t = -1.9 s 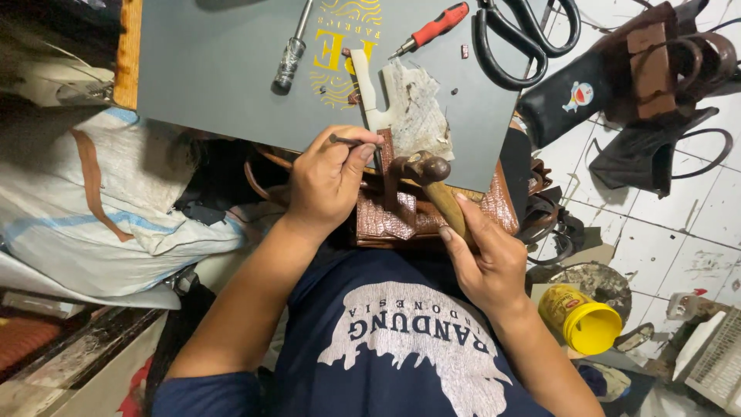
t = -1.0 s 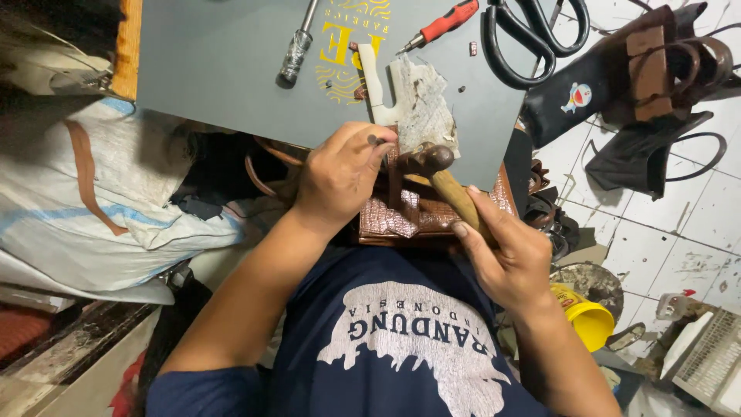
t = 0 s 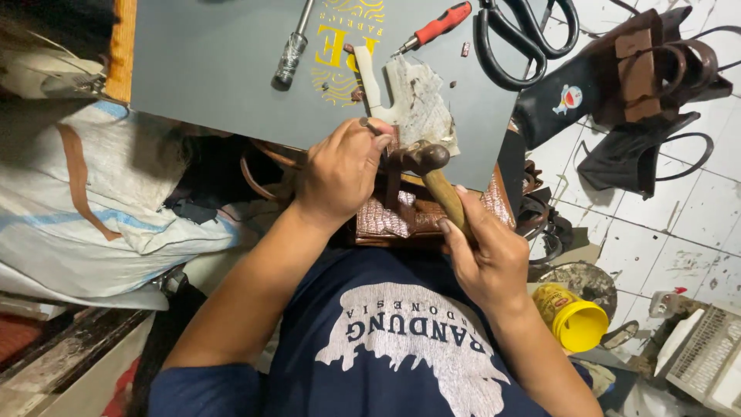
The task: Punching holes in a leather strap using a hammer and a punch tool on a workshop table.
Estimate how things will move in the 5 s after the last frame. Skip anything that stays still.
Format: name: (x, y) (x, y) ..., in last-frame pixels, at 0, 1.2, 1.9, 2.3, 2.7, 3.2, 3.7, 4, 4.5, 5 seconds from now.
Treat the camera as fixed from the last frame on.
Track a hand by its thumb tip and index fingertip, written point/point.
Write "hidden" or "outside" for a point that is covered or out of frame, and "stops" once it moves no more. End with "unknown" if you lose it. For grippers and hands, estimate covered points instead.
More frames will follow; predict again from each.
wooden-handled ball-peen hammer: (439, 184) (498, 168) (442, 197) (435, 189) (437, 189) (436, 189) (509, 192) (465, 178) (437, 189) (437, 186)
thin metal hole punch: (373, 130) (350, 156) (354, 160) (356, 138) (356, 136) (359, 138) (389, 145) (397, 145) (357, 129) (359, 142)
left hand: (390, 134)/(389, 133) (367, 157)/(374, 151) (370, 158)/(377, 152) (371, 138)/(381, 138) (373, 139)/(381, 136) (374, 139)/(382, 138) (387, 150)/(395, 138) (385, 153)/(397, 142) (372, 136)/(373, 136) (371, 143)/(379, 142)
right hand: (446, 218)/(456, 186) (490, 205)/(516, 178) (449, 233)/(461, 207) (445, 222)/(456, 192) (444, 224)/(456, 192) (445, 225)/(455, 193) (509, 242)/(537, 201) (483, 222)/(505, 185) (445, 222)/(455, 192) (445, 220)/(455, 190)

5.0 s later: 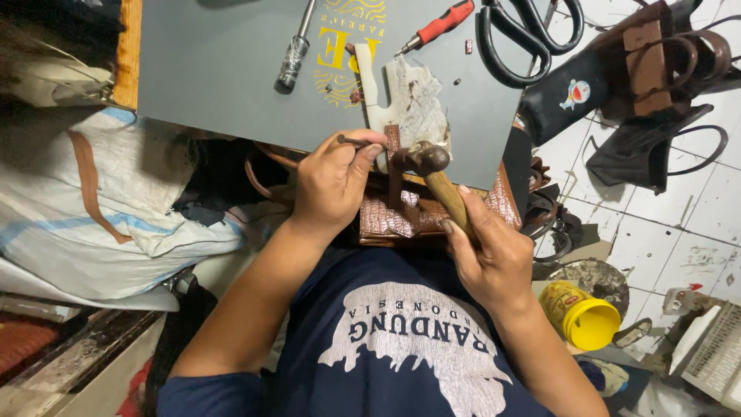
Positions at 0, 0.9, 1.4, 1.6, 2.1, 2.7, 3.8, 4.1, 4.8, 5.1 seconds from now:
wooden-handled ball-peen hammer: (440, 185) (440, 185) (543, 207) (451, 185) (440, 188) (439, 187) (518, 199) (465, 188) (438, 189) (439, 188)
thin metal hole punch: (360, 142) (365, 140) (393, 147) (388, 145) (373, 140) (358, 146) (387, 151) (379, 149) (358, 144) (360, 145)
left hand: (372, 143)/(381, 142) (378, 141)/(385, 142) (381, 146)/(395, 144) (370, 155)/(394, 139) (385, 145)/(386, 144) (373, 149)/(383, 144) (387, 153)/(393, 145) (382, 154)/(393, 145) (372, 145)/(380, 144) (374, 149)/(382, 146)
right hand: (448, 220)/(457, 189) (448, 221)/(458, 188) (531, 250)/(556, 224) (470, 224)/(485, 185) (448, 220)/(457, 190) (447, 223)/(457, 190) (513, 245)/(536, 210) (482, 227)/(501, 189) (449, 223)/(458, 191) (447, 222)/(457, 189)

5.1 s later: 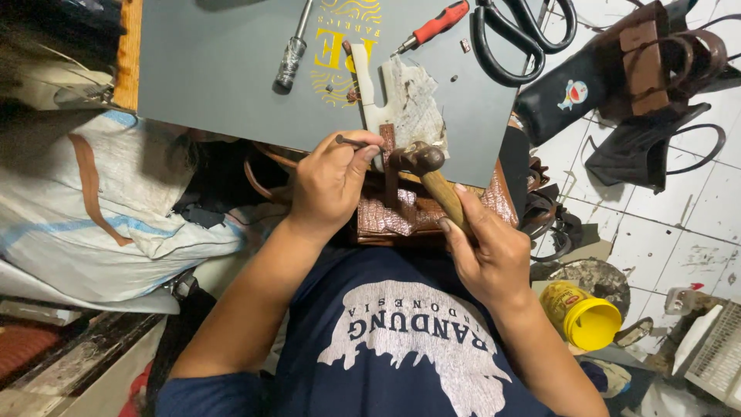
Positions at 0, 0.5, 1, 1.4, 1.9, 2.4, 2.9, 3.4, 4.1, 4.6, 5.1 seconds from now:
wooden-handled ball-peen hammer: (435, 184) (436, 184) (460, 180) (467, 183) (435, 186) (436, 188) (439, 190) (440, 192) (446, 190) (487, 169) (497, 172)
thin metal hole punch: (357, 142) (358, 142) (381, 151) (388, 151) (332, 116) (379, 128) (391, 119) (370, 125) (356, 120) (337, 124) (344, 147)
brown leather bag strap: (389, 167) (391, 167) (392, 171) (390, 173) (390, 168) (391, 168) (392, 170) (393, 168) (391, 172) (388, 180) (398, 192)
left hand: (371, 146)/(379, 143) (372, 147)/(379, 148) (392, 150)/(394, 145) (387, 157)/(390, 142) (337, 134)/(352, 148) (389, 156)/(379, 140) (389, 148)/(372, 141) (383, 137)/(367, 149) (383, 147)/(362, 145) (378, 155)/(354, 150) (390, 180)/(362, 172)
right hand: (444, 218)/(454, 185) (445, 219)/(455, 186) (475, 223)/(482, 191) (481, 221)/(500, 186) (442, 222)/(452, 189) (442, 224)/(453, 193) (449, 228)/(459, 196) (449, 228)/(459, 198) (453, 227)/(465, 198) (507, 195)/(512, 176) (421, 220)/(420, 204)

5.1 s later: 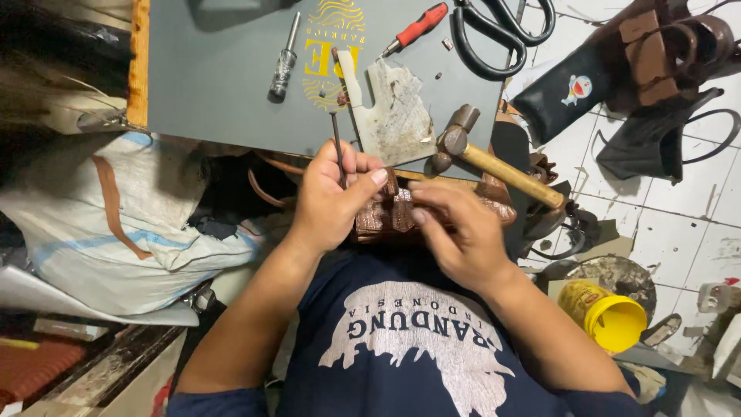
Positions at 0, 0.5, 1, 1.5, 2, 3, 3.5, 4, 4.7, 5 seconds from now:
wooden-handled ball-peen hammer: (491, 164) (491, 164) (491, 164) (491, 164) (491, 164) (491, 164) (481, 158) (437, 167) (425, 187) (426, 185)
thin metal hole punch: (338, 146) (340, 166) (339, 160) (315, 135) (352, 139) (362, 142) (373, 145) (365, 143) (354, 141) (361, 137)
brown leather bag strap: (391, 185) (381, 192) (384, 187) (382, 166) (381, 166) (382, 165) (379, 170) (379, 180) (378, 171) (380, 170)
left hand: (383, 175)/(357, 170) (380, 195)/(355, 191) (379, 185)/(354, 180) (324, 148)/(338, 162) (366, 143)/(372, 135) (367, 145)/(374, 143) (374, 147)/(381, 142) (366, 164)/(383, 144) (364, 147)/(372, 143) (369, 145)/(377, 144)
right hand: (414, 212)/(413, 195) (391, 204)/(394, 191) (395, 199)/(393, 184) (386, 189)/(396, 177) (385, 189)/(394, 179) (395, 193)/(398, 181) (477, 178)/(492, 156) (448, 190)/(450, 143) (426, 210)/(428, 172) (427, 208)/(429, 170)

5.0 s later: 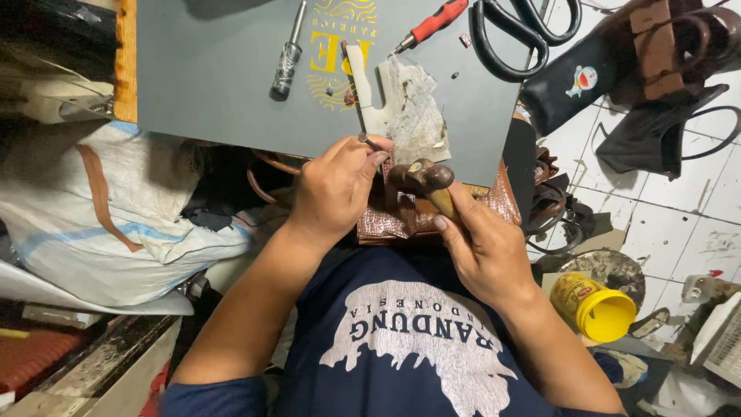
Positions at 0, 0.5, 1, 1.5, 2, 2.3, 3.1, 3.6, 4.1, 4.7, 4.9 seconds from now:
wooden-handled ball-peen hammer: (439, 196) (439, 196) (569, 240) (500, 187) (506, 159) (492, 133) (505, 145) stops
thin metal hole punch: (372, 144) (378, 149) (396, 160) (392, 162) (363, 148) (325, 142) (344, 145) (341, 149) (336, 147) (343, 143) (353, 145)
left hand: (380, 153)/(388, 151) (378, 155)/(391, 152) (382, 162)/(397, 155) (379, 165)/(399, 156) (371, 161)/(372, 155) (341, 151)/(355, 151) (374, 168)/(355, 175) (379, 168)/(358, 176) (379, 173)/(353, 172) (354, 150)/(362, 139) (364, 149)/(371, 139)
right hand: (438, 218)/(442, 179) (438, 217)/(441, 178) (507, 245)/(528, 235) (500, 222)/(525, 176) (499, 185)/(519, 144) (505, 162)/(509, 129) (387, 183)/(385, 171) (397, 198)/(411, 183) (389, 201)/(398, 194) (391, 195)/(399, 181) (390, 193)/(398, 181)

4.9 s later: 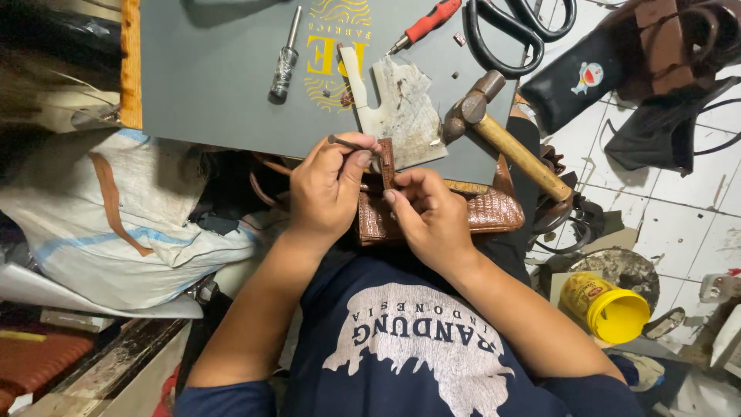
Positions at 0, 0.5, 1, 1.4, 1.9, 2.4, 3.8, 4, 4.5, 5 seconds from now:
wooden-handled ball-peen hammer: (506, 141) (506, 141) (506, 141) (503, 135) (467, 199) (436, 191) (438, 190) (452, 180) (459, 174) (449, 183)
thin metal hole punch: (352, 145) (351, 149) (361, 156) (375, 162) (369, 155) (362, 148) (372, 145) (381, 149) (365, 142) (365, 138)
brown leather bag strap: (388, 168) (388, 167) (387, 170) (386, 176) (388, 191) (389, 178) (389, 177) (390, 180) (386, 175) (385, 172)
left hand: (363, 149)/(370, 139) (363, 151)/(370, 146) (371, 156)/(377, 153) (367, 162)/(381, 153) (374, 163)/(393, 152) (372, 155)/(375, 150) (377, 152)/(386, 147) (383, 153)/(389, 143) (375, 157)/(375, 149) (373, 148)/(380, 142)
right hand: (392, 193)/(399, 180) (393, 191)/(400, 178) (398, 198)/(403, 183) (508, 159)/(520, 147) (496, 241)/(514, 203) (444, 218)/(444, 183) (443, 216)/(446, 178) (459, 210)/(463, 171) (461, 207)/(475, 160) (453, 212)/(458, 176)

